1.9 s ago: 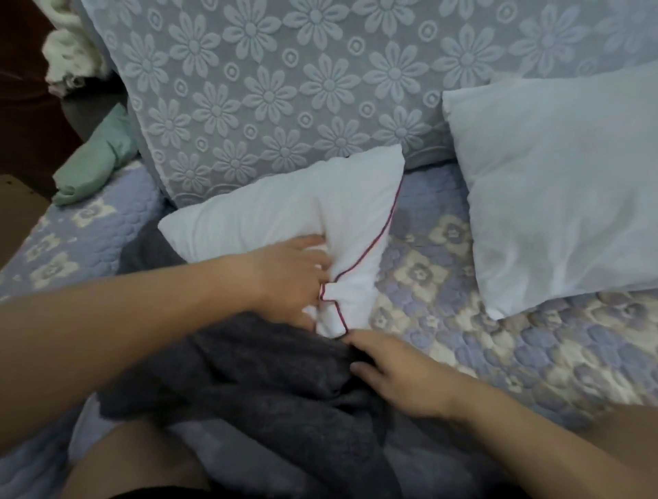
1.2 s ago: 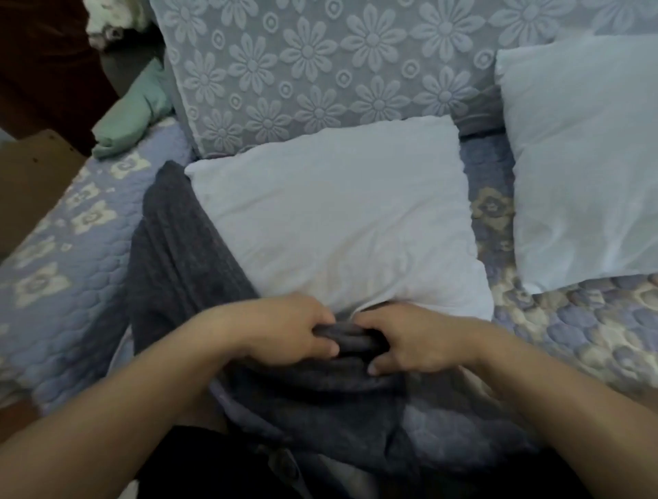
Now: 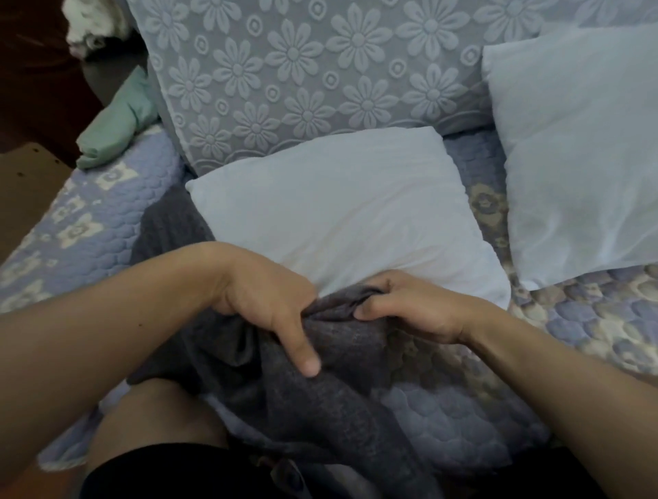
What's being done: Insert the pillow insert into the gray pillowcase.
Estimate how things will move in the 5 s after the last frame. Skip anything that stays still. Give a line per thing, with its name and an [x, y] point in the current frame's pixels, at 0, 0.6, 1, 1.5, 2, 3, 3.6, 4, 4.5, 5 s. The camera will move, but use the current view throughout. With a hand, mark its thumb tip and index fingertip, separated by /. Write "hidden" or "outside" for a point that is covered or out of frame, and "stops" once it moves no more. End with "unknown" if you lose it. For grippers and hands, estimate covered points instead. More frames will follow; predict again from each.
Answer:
white pillow insert with red piping: [339, 221] [339, 221] [339, 221] [339, 221] [339, 221] [346, 219] [333, 209] [344, 211] [355, 211] [401, 145]
gray pillowcase: [278, 360] [279, 345] [275, 342] [259, 357] [254, 349] [212, 295] [214, 304] [223, 299] [231, 299] [286, 286]
left hand: [311, 375]/[317, 365] [306, 324]/[326, 320] [313, 321]/[324, 325] [325, 356]/[326, 341] [343, 346]/[359, 322] [323, 285]/[343, 266] [373, 297]/[370, 318] [380, 296]/[379, 306] [386, 315]/[403, 279] [387, 207]/[372, 207]
right hand: [353, 317]/[334, 312] [352, 307]/[331, 301] [365, 359]/[344, 338] [355, 333]/[325, 317] [357, 328]/[331, 308] [450, 245]/[443, 257] [403, 246]/[374, 238] [393, 258]/[373, 263] [393, 269]/[382, 279] [398, 261]/[423, 224]

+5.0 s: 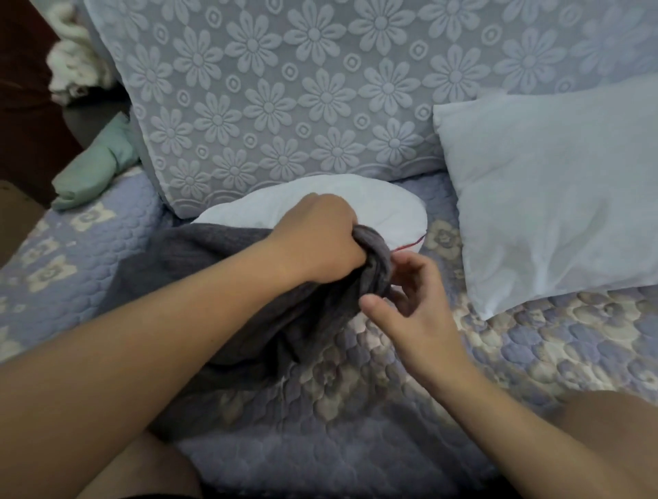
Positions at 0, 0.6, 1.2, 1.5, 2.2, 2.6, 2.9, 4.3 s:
white pillow insert with red piping: [355, 206] [373, 211] [369, 212] [377, 213] [334, 235] [315, 248] [315, 250] [330, 259]
gray pillowcase: [262, 324] [270, 327] [273, 325] [273, 321] [227, 315] [193, 339] [197, 330] [207, 340]
left hand: [352, 248]/[338, 250] [346, 275]/[354, 278] [348, 278]/[361, 280] [350, 277]/[365, 276] [345, 296]/[363, 277] [328, 338]/[337, 336] [326, 331]/[323, 335] [311, 346]/[319, 315]
right hand: [362, 297]/[384, 263] [375, 284]/[374, 280] [382, 289]/[392, 264] [395, 285]/[379, 285] [364, 322]/[376, 278] [354, 348]/[348, 324] [363, 352]/[358, 332] [364, 314]/[367, 295]

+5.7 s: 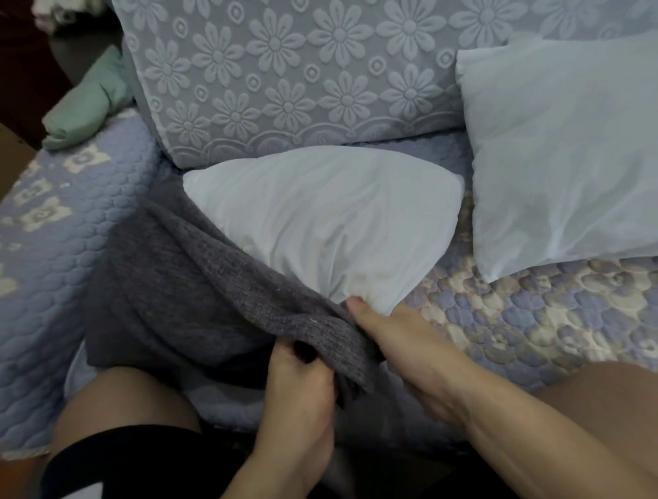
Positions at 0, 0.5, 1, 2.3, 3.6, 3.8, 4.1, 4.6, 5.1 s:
white pillow insert with red piping: [324, 226] [327, 225] [323, 233] [325, 102] outside outside outside outside hidden
gray pillowcase: [206, 298] [205, 294] [198, 299] [33, 112] [150, 157] [199, 182] [138, 182] [159, 180] [182, 102]
left hand: [358, 335]/[344, 310] [372, 328]/[357, 310] [350, 344]/[347, 322] outside unknown
right hand: [342, 296]/[335, 312] [358, 326]/[342, 313] [338, 324]/[330, 313] outside outside outside outside outside outside

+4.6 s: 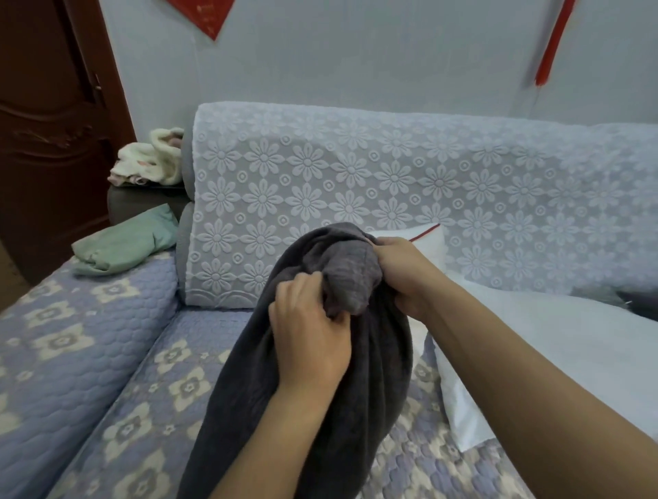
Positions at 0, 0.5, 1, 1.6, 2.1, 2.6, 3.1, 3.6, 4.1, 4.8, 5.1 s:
white pillow insert with red piping: [424, 242] hidden hidden [408, 342] [342, 316] [289, 299] [372, 318] [366, 304] [307, 340] [302, 417] [343, 428]
gray pillowcase: [308, 370] [342, 337] [297, 322] [302, 306] [248, 318] [211, 342] [301, 349] [307, 351] [337, 344] [333, 365] [331, 360]
left hand: [339, 295]/[334, 300] [318, 280]/[323, 281] [211, 220]/[207, 220] [206, 208]/[161, 178] [330, 197]/[294, 129] [230, 164]/[231, 144] [292, 314]/[279, 298] [290, 373]/[254, 351] [214, 340]/[184, 337] [237, 427]/[228, 401] [293, 390]/[282, 337]
right hand: [352, 241]/[346, 259] [423, 169]/[428, 181] [424, 196]/[421, 206] [429, 159]/[414, 159] [339, 142]/[326, 134] [301, 187]/[308, 154] [308, 345]/[314, 335] [339, 326]/[336, 326] [389, 367]/[371, 341] [348, 364]/[338, 335] [399, 354]/[392, 351]

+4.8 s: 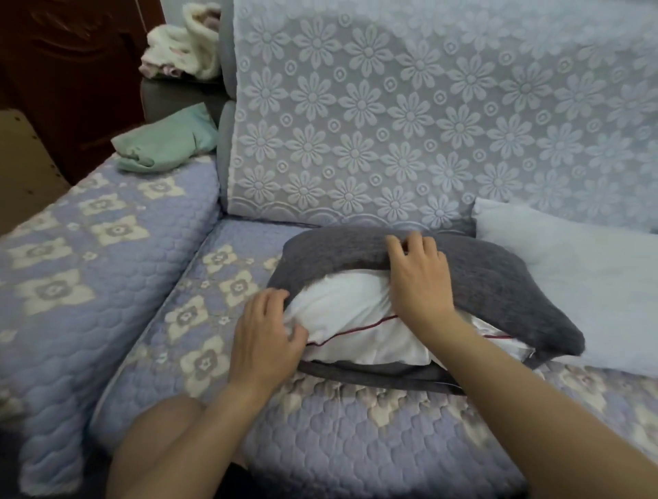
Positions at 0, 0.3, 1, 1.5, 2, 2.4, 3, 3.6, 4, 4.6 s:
white pillow insert with red piping: [360, 319] [405, 331] [376, 360] [413, 364] [378, 372] [388, 382] [364, 378] [389, 415] [435, 414] [387, 402]
gray pillowcase: [396, 273] [396, 267] [398, 298] [416, 300] [402, 308] [402, 312] [404, 309] [406, 318] [406, 318] [401, 315]
left hand: [297, 320]/[286, 297] [347, 295]/[340, 242] [292, 337]/[295, 327] [277, 295]/[282, 287] [244, 349]/[239, 349] [261, 363]/[259, 364] [266, 361]/[272, 338] [272, 402]/[278, 405] [277, 393]/[271, 395] [266, 381]/[274, 385]
right hand: [409, 275]/[401, 245] [481, 263]/[472, 259] [456, 367]/[458, 341] [329, 344]/[316, 314] [263, 392]/[264, 365] [255, 347]/[242, 352] [459, 351]/[449, 363] [491, 404]/[508, 415] [283, 332]/[286, 308] [355, 453]/[375, 474]

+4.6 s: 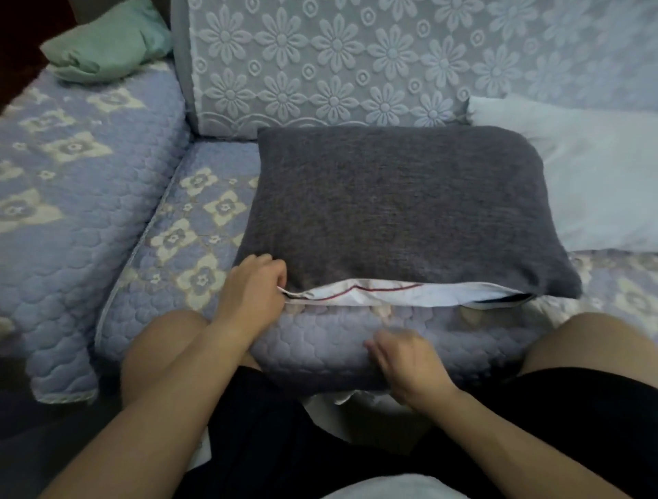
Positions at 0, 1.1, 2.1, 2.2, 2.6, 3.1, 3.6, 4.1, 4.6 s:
white pillow insert with red piping: [391, 293] [388, 287] outside [360, 83] [368, 233] [391, 216] [371, 229] [383, 236] [394, 242]
gray pillowcase: [401, 208] [401, 207] outside [369, 42] [372, 164] [362, 167] [354, 171] [355, 180] [362, 177]
left hand: [268, 288]/[277, 289] [258, 290]/[247, 270] outside [154, 101]/[165, 93] [264, 244]/[249, 245] [265, 279]/[267, 280] [262, 271]/[266, 265] [257, 294]/[265, 284] [359, 252]/[362, 239]
right hand: [364, 338]/[383, 356] [554, 267]/[542, 276] outside [557, 42]/[526, 83] [384, 244]/[379, 243] [322, 176]/[299, 179] [453, 201]/[444, 215] [443, 247]/[444, 255] [447, 237]/[446, 241]

